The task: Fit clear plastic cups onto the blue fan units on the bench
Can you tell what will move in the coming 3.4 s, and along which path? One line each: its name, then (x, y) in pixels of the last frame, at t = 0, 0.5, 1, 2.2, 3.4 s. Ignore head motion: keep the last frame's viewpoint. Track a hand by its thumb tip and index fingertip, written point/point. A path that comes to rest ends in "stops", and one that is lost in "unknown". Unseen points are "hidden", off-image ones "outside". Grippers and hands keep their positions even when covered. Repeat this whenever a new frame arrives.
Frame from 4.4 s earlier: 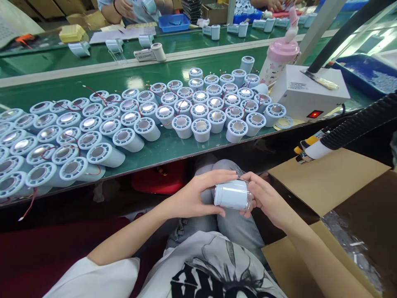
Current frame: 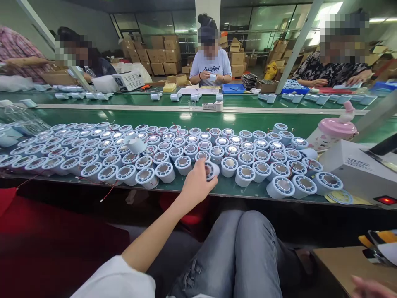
light blue fan unit: (210, 171) (235, 247) (249, 239) (263, 251) (267, 255)
clear plastic cup: hidden (264, 227) (276, 247) (274, 253) (278, 258)
left hand: (215, 178)/(207, 162) (252, 235)/(252, 241) (257, 269)/(261, 229) (259, 279)/(273, 232) (256, 286)/(277, 236)

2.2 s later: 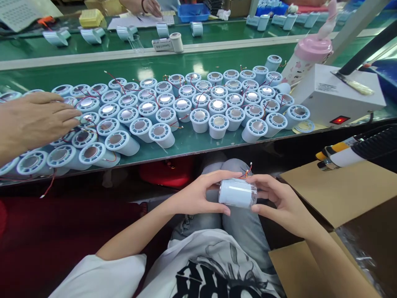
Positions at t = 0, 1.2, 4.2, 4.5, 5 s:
light blue fan unit: (235, 194) (237, 196) (195, 42) (191, 43) (191, 43)
clear plastic cup: (243, 195) (246, 198) (196, 46) (199, 49) (199, 49)
light blue fan unit: (200, 120) (200, 120) (200, 120) (193, 120) (199, 151)
left hand: (232, 217)/(243, 176) (230, 222)/(246, 178) (196, 51)/(183, 63) (204, 135)/(192, 118) (193, 133)/(203, 145)
right hand: (250, 206)/(245, 184) (254, 181)/(245, 191) unknown

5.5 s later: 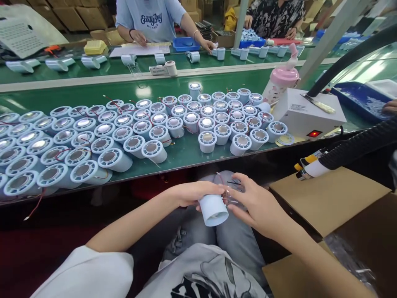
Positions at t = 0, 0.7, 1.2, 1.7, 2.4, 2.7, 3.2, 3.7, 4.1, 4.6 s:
light blue fan unit: (213, 209) (209, 196) (215, 210) (223, 195) (232, 199) (235, 205) (236, 208) (236, 208) (236, 209) (236, 205)
clear plastic cup: (232, 189) (244, 191) (237, 194) (244, 196) (239, 201) (242, 206) (244, 210) (244, 209) (244, 211) (243, 206)
left hand: (230, 192)/(227, 204) (215, 178)/(217, 187) (229, 200)/(230, 205) (232, 217)/(232, 188) (233, 212)/(237, 184) (233, 227)/(242, 186) (231, 233)/(245, 191) (229, 231)/(246, 191) (229, 233)/(246, 195) (236, 222)/(240, 188)
right hand: (231, 203)/(221, 189) (241, 196)/(236, 184) (232, 204)/(226, 194) (235, 202)/(238, 211) (244, 214)/(240, 199) (248, 220)/(245, 199) (251, 215)/(247, 197) (251, 196)/(245, 199) (251, 190)/(242, 212) (248, 217)/(246, 200)

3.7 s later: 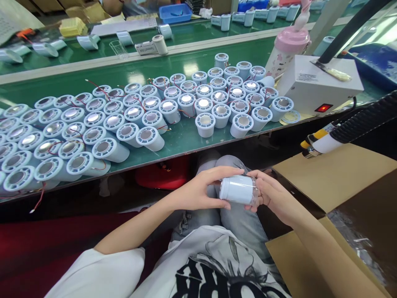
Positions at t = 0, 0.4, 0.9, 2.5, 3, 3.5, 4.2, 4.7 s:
light blue fan unit: (236, 190) (237, 192) (236, 187) (260, 180) (244, 172) (244, 169) (240, 182) (233, 182)
clear plastic cup: hidden hidden hidden hidden hidden (378, 222) (259, 182) (252, 181)
left hand: (230, 213)/(246, 173) (230, 214)/(247, 176) (236, 204)/(240, 170) (262, 178)/(269, 178) (247, 166)/(249, 167) (248, 162)/(251, 161) (249, 178)/(250, 180) (243, 175)/(243, 181)
right hand: (252, 177)/(246, 181) (251, 172)/(243, 194) (249, 198)/(247, 182) unknown

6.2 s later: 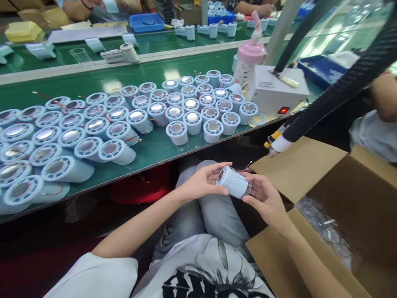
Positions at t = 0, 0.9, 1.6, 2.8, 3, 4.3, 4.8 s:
light blue fan unit: (232, 182) (255, 181) (238, 196) (236, 198) (234, 195) hidden (135, 64)
clear plastic cup: (241, 185) (261, 184) (246, 198) (243, 199) (241, 197) hidden (137, 68)
left hand: (232, 196)/(235, 166) (245, 197)/(256, 168) (230, 222)/(247, 181) (233, 220)/(244, 182) (233, 212)/(238, 177) unknown
right hand: (244, 196)/(247, 182) (261, 195)/(262, 179) (255, 194)/(249, 187) (252, 184)/(233, 204) (243, 213)/(243, 198) (300, 182)/(303, 179) unknown

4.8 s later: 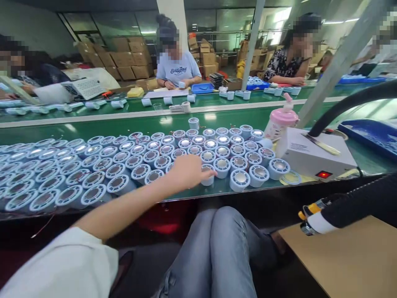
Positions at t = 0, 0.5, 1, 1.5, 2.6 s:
light blue fan unit: (207, 175) (214, 213) (227, 254) (243, 253) (247, 266)
clear plastic cup: hidden (312, 290) (257, 256) (250, 258) (254, 271)
left hand: (218, 169)/(199, 168) (210, 198)/(221, 210) (241, 252)/(242, 252) (241, 285)/(252, 236) outside/(256, 246)

